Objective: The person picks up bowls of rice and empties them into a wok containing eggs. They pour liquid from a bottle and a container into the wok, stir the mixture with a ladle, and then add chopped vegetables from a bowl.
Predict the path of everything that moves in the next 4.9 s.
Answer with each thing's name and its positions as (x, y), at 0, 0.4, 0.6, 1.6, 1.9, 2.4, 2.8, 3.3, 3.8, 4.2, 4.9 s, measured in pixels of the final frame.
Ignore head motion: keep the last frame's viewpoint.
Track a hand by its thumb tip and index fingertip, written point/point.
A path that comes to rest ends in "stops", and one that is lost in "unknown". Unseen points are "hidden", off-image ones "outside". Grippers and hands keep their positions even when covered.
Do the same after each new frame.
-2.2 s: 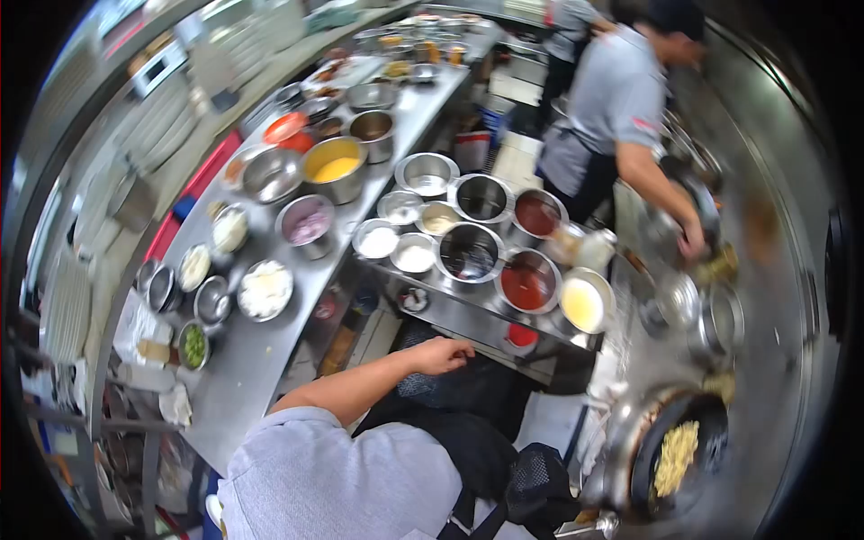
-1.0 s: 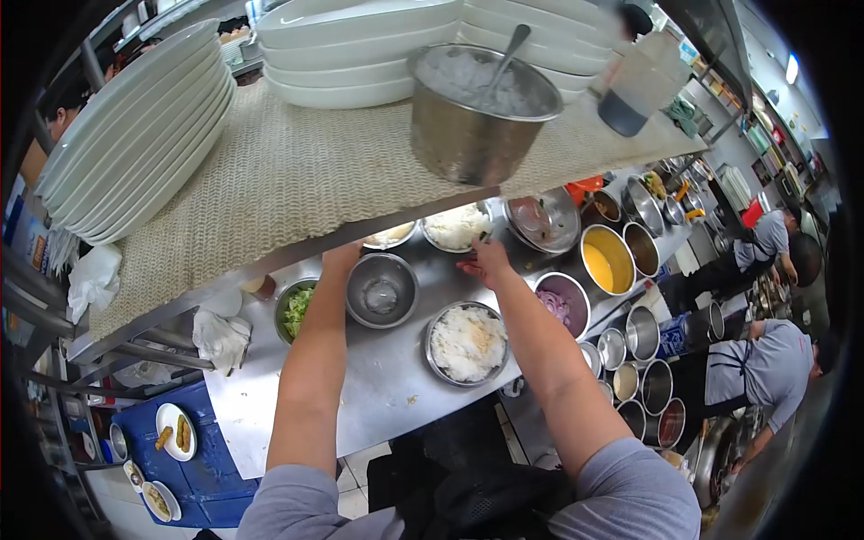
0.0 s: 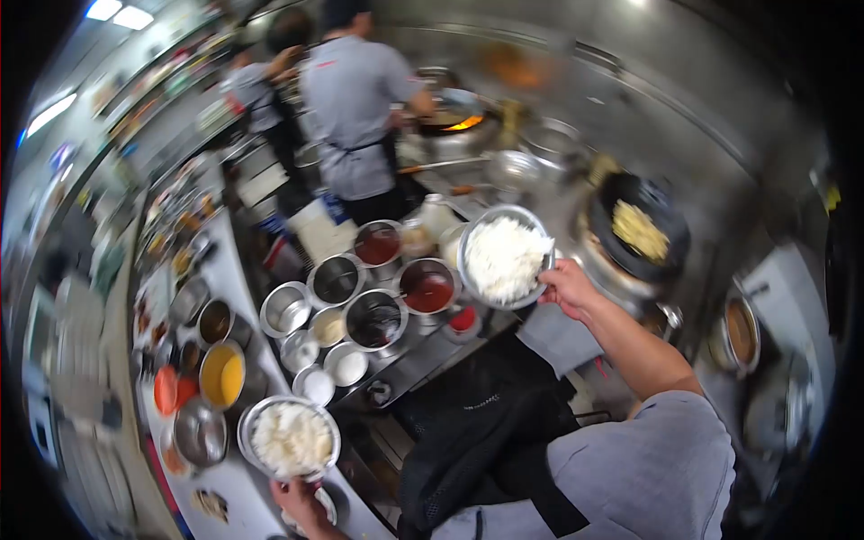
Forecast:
steel rice bowl: (289, 437) (572, 239) (632, 197) (556, 236) (518, 251) (393, 402) (246, 517) stops
steel rice bowl: (505, 256) (676, 275) (692, 285) (688, 164) (616, 212) (391, 400) (244, 515) stops
steel rice bowl: (319, 510) (319, 510) (319, 510) (319, 510) (319, 510) (319, 510) (319, 510) (319, 510) (339, 493) (517, 324) (651, 197)
long steel ladle with wooden handle: (661, 321) (661, 321) (661, 321) (661, 321) (661, 321) hidden hidden hidden (660, 351) (667, 340) (688, 326)
left hand: (298, 471)/(284, 460) (565, 243)/(564, 234) (619, 202)/(621, 197) (561, 236)/(558, 233) (514, 263)/(510, 262) (381, 438)/(381, 439) outside (318, 534)/(322, 535) (352, 519)/(338, 512) (502, 342)/(500, 333) (636, 202)/(639, 198)
right hand: (538, 277)/(529, 273) (686, 295)/(682, 291) (701, 300)/(698, 296) (700, 176)/(699, 173) (638, 205)/(637, 206) (513, 290)/(511, 296) (503, 349)/(498, 350) (566, 315)/(563, 316) (643, 401)/(644, 408) (630, 403)/(635, 406) (663, 402)/(667, 407)

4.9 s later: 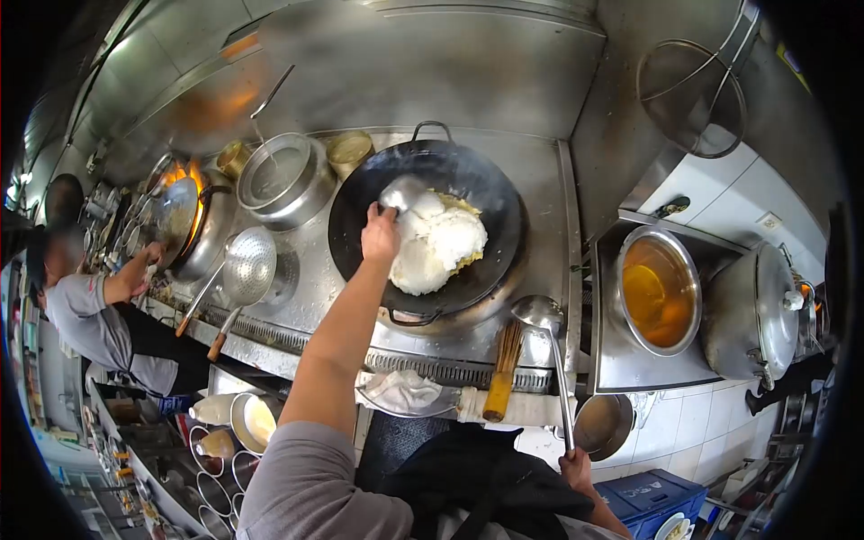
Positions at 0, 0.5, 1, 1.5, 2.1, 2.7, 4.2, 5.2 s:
steel rice bowl: (405, 198) (344, 212) outside outside outside hidden hidden hidden
long steel ladle with wooden handle: (558, 364) (510, 282) (410, 190) (336, 213) (411, 265) (530, 326) (477, 270) (423, 104)
plastic squeeze bottle of pale liquid: (216, 409) (216, 409) (216, 409) (216, 409) (212, 410) (129, 338) (319, 249) (188, 380)
left hand: (388, 222)/(390, 208) (325, 247)/(319, 243) outside outside (220, 412)/(198, 420) (135, 343)/(111, 333) (292, 284)/(293, 231) (207, 382)/(183, 386)
right hand: (562, 456)/(569, 459) (535, 404)/(537, 381) (416, 325)/(409, 302) (345, 310)/(336, 302) (413, 397)/(412, 374) (521, 456)/(525, 435) (530, 363)/(525, 333) outside

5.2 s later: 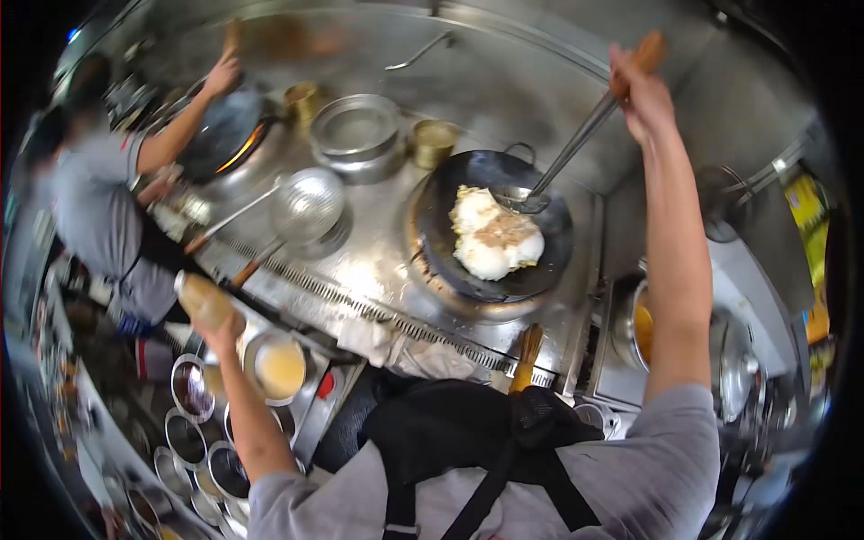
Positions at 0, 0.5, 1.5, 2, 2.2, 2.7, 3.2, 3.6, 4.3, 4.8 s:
long steel ladle with wooden handle: (574, 142) (525, 157) (557, 187) (574, 185) (526, 200) (579, 201) (576, 188) (617, 180) (586, 204) (555, 222)
plastic squeeze bottle of pale liquid: (205, 301) (219, 325) stops
folded white cloth: (365, 337) (365, 337) (386, 324) (428, 329) (450, 313) (473, 294) (470, 294) (460, 336) (459, 334) (457, 304)
black wok: (494, 225) (494, 225) (494, 225) (494, 225) (494, 225) (494, 225) (494, 225) (486, 252) (483, 257) (490, 243)
left hand: (232, 309)/(197, 306) (235, 334)/(215, 335) (396, 326)/(386, 309) (431, 312)/(438, 313) (447, 288)/(459, 298) (484, 281)/(483, 281) (481, 279)/(479, 281) (474, 305)/(474, 302) (471, 312)/(469, 309) (464, 301)/(464, 296)
right hand: (614, 57)/(615, 72) (530, 78)/(540, 89) (571, 117)/(577, 131) (583, 108)/(585, 130) (548, 132)/(554, 149) (616, 135)/(620, 149) (591, 108)/(598, 125) (651, 77)/(651, 98) (605, 96)/(611, 115) (595, 132)/(597, 149)

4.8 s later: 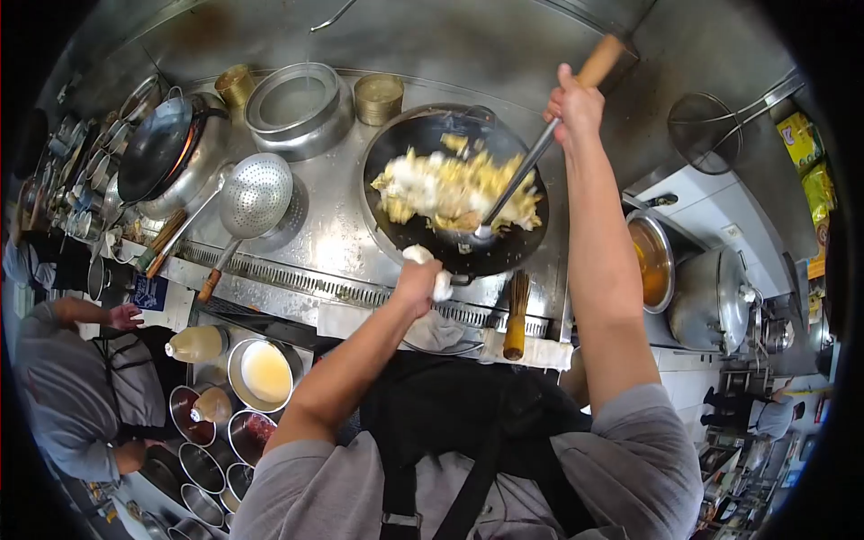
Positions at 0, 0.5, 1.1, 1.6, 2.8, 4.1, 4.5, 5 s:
long steel ladle with wooden handle: (527, 165) (523, 159) (518, 138) (477, 120) (512, 270) stops
folded white cloth: (431, 271) (421, 290) (438, 250) (438, 249) (438, 261) (363, 337) stops
black wok: (456, 196) (457, 195) (460, 172) (457, 172) (472, 186) (438, 235) stops
left hand: (437, 268)/(437, 262) (430, 286)/(426, 278) (448, 241)/(447, 237) (447, 240)/(446, 238) (447, 248)/(447, 249) (371, 330)/(367, 329) (372, 325)/(370, 323) (376, 324)/(374, 325)
right hand: (563, 60)/(568, 79) (561, 67)/(566, 84) (523, 57)/(538, 78) (449, 46)/(463, 65) (516, 378)/(507, 381) (500, 357)/(501, 353) stops

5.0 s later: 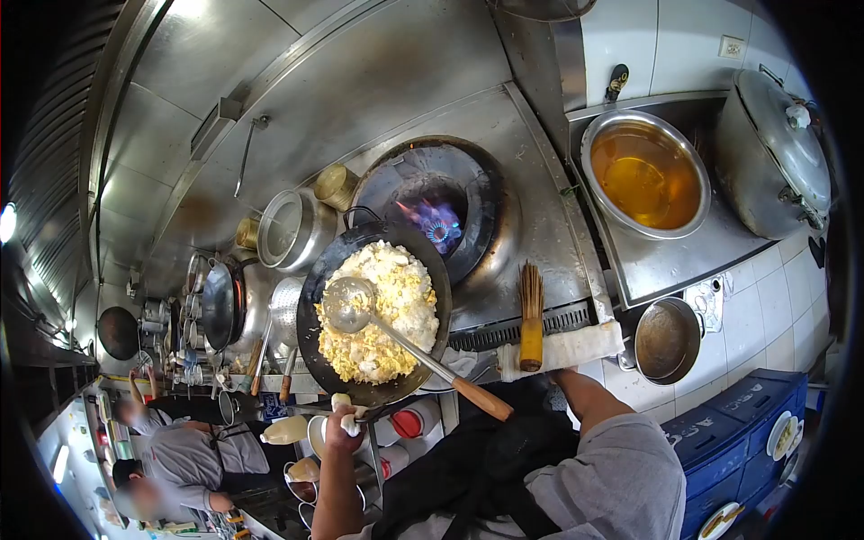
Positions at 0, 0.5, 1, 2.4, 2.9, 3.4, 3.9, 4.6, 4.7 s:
long steel ladle with wooden handle: (409, 347) (409, 347) (409, 347) (303, 273) (320, 225) (286, 214) (276, 218) (261, 251) (280, 263)
folded white cloth: (347, 413) (346, 413) (345, 413) (380, 323) (382, 322) (378, 320) (377, 322) (383, 320) (386, 317)
black wok: (374, 313) (373, 312) (371, 312) (303, 297) (307, 288) (318, 280) (310, 286) (312, 296) (316, 292)
left hand: (350, 404)/(349, 405) (350, 404)/(350, 404) (352, 406)/(352, 406) (379, 316)/(381, 312) (380, 314)/(378, 308) (378, 314)/(377, 307) (375, 315)/(376, 309) (378, 313)/(381, 307) (381, 312)/(383, 306)
right hand: (543, 364)/(547, 357) (543, 365)/(548, 358) (542, 366)/(547, 359) (229, 211)/(243, 219) (255, 165)/(271, 168) (204, 164)/(220, 161) (212, 177)/(227, 176) (215, 250)/(228, 248) (222, 247)/(234, 247)

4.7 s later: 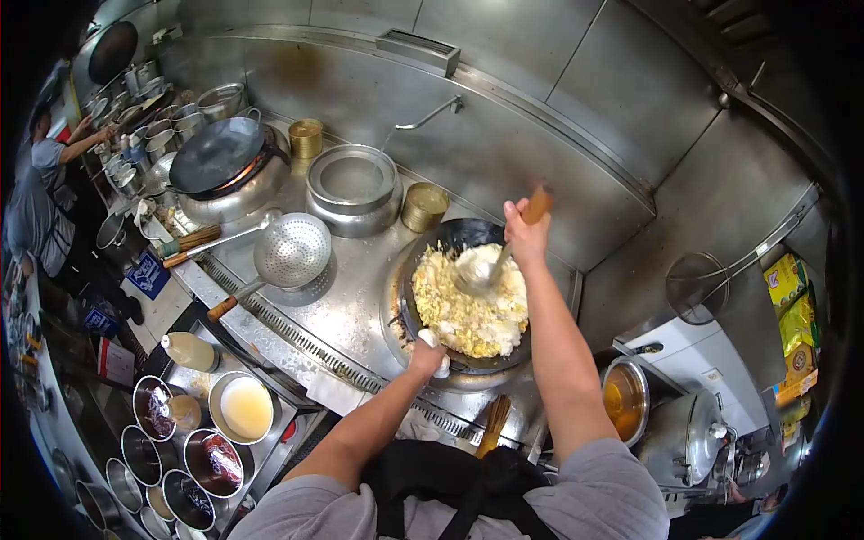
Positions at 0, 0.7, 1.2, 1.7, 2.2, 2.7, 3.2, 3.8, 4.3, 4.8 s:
long steel ladle with wooden handle: (501, 256) (570, 271) (571, 284) (532, 283) (625, 263) (569, 249) (514, 273) (537, 267) (499, 268) (517, 278)
folded white cloth: (435, 351) (440, 379) (410, 409) (414, 393) (428, 364) (298, 414) (274, 408) (306, 399) (318, 395) (351, 380)
black wok: (468, 296) (469, 327) (467, 338) (474, 323) (480, 295) (488, 294) stops
left hand: (440, 345)/(436, 341) (452, 372)/(452, 368) (427, 399)/(426, 390) (425, 394)/(425, 385) (435, 353)/(437, 356) (299, 400)/(300, 398) (279, 402)/(276, 394) (319, 398)/(314, 387) (329, 398)/(323, 389) (363, 384)/(359, 366)
right hand: (513, 200)/(522, 215) (639, 187)/(638, 209) (636, 190)/(634, 214) (583, 204)/(583, 222) (710, 131)/(706, 159) (606, 169)/(608, 184) (542, 217)/(545, 229) (557, 200)/(565, 218) (521, 216)/(528, 236) (524, 214)/(534, 234)

